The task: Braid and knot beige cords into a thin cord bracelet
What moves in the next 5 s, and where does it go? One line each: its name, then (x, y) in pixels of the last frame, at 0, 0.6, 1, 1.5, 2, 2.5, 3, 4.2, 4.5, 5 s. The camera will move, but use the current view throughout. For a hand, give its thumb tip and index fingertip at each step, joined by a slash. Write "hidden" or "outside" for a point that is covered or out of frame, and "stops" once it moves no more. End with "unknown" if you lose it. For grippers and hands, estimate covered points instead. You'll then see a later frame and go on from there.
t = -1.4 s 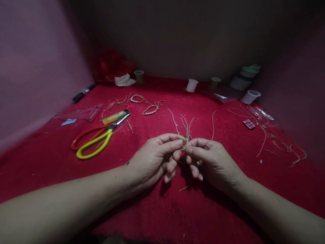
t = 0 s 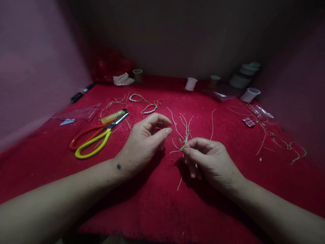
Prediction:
beige cord bracelet with loose strands: (183, 146) (181, 155) (182, 154) (186, 144) stops
left hand: (174, 130)/(173, 128) (178, 145)/(186, 147) (159, 112)/(169, 109) (163, 120)/(165, 119) (176, 136)/(178, 139) (173, 129)/(173, 134) (172, 130)/(172, 135) (171, 127)/(172, 131) (169, 124)/(169, 127) (169, 128)/(170, 130)
right hand: (183, 148)/(185, 154) (182, 164)/(183, 170) (180, 163)/(182, 168) (187, 143)/(189, 148) (187, 142)/(185, 148) (185, 144)/(185, 150) (186, 143)/(185, 150) (186, 144)/(185, 151) (186, 145)/(186, 150) (188, 142)/(188, 148)

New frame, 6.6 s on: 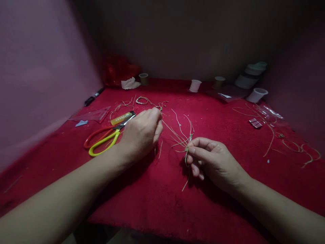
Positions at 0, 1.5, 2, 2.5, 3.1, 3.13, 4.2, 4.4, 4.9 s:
beige cord bracelet with loose strands: (187, 147) (190, 142) (193, 141) stops
left hand: (159, 122)/(160, 124) (181, 140)/(184, 142) (190, 145)/(189, 154) (188, 149)/(193, 153) (195, 145)/(187, 146) (195, 145)/(187, 145) (174, 156)/(171, 158) (192, 159)/(198, 157) (192, 150)/(188, 153)
right hand: (188, 147)/(189, 152) (193, 141)/(193, 146) (195, 139)/(193, 144) (195, 139)/(194, 143) (195, 141)/(192, 144) (195, 141)/(192, 145) (195, 137)/(196, 147) stops

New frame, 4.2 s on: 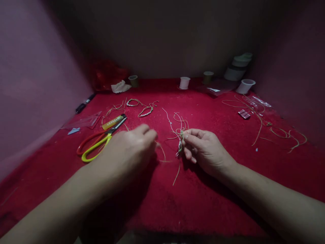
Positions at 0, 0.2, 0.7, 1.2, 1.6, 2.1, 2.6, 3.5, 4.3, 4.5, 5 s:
left hand: (161, 154)/(159, 157) (178, 155)/(184, 153) (181, 147)/(178, 150) (181, 183)/(178, 192) (168, 156)/(176, 160) (178, 148)/(182, 138) (180, 139)/(178, 139) (179, 136)/(177, 139) (178, 140)/(179, 141) (176, 141)/(178, 141) (176, 141)/(176, 141)
right hand: (182, 134)/(184, 143) (182, 135)/(184, 145) (181, 135)/(184, 146) (182, 136)/(183, 142) (181, 137)/(183, 144) (181, 137)/(182, 143) (179, 138)/(181, 144) (180, 139)/(181, 145) (182, 145)/(183, 148) (182, 143)/(183, 147) (179, 142)/(181, 147)

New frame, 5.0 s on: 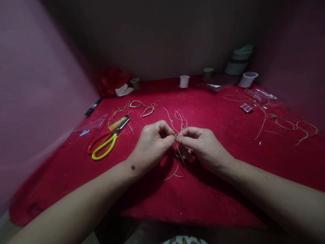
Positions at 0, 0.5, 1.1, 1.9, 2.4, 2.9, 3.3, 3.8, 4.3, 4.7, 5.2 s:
beige cord bracelet with loose strands: (177, 137) (179, 138) (178, 139) (175, 142) (174, 142) (175, 144) (176, 142) stops
left hand: (174, 137)/(175, 137) (178, 134)/(176, 135) (180, 138)/(178, 139) (178, 143)/(175, 146) (177, 145)/(176, 146) (175, 146)/(174, 147) (175, 144)/(173, 146) (181, 139)/(177, 141) (181, 137)/(176, 141) (179, 139)/(174, 142) (179, 138)/(176, 144)
right hand: (177, 138)/(180, 142) (179, 139)/(182, 143) (178, 139)/(181, 143) (175, 141)/(178, 146) (175, 142)/(178, 146) (176, 143)/(179, 147) (176, 142)/(180, 146) (177, 141)/(180, 145) (177, 139)/(179, 143) (175, 143)/(178, 146) (179, 144)/(179, 145)

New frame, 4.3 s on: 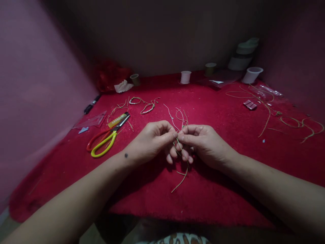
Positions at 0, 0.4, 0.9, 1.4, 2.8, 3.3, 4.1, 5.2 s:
left hand: (183, 135)/(177, 139) (180, 137)/(175, 140) (181, 135)/(177, 142) (181, 136)/(175, 141) (179, 137)/(176, 139) (178, 139)/(179, 141) (169, 134)/(169, 135) (143, 117)/(144, 116)

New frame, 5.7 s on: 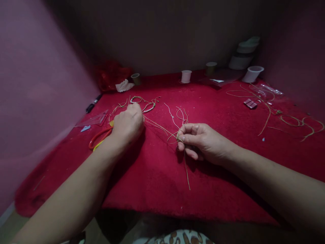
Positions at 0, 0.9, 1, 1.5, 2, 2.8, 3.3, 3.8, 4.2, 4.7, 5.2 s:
left hand: (140, 115)/(139, 114) (178, 135)/(179, 137) (177, 130)/(176, 133) (174, 126)/(171, 128) (175, 126)/(172, 128) (178, 124)/(177, 126) (177, 123)/(176, 126) (176, 122)/(176, 128) (176, 121)/(176, 127) (173, 119)/(172, 128) (166, 119)/(166, 126)
right hand: (178, 138)/(181, 139) (179, 134)/(181, 139) (178, 134)/(181, 138) (178, 132)/(183, 136) stops

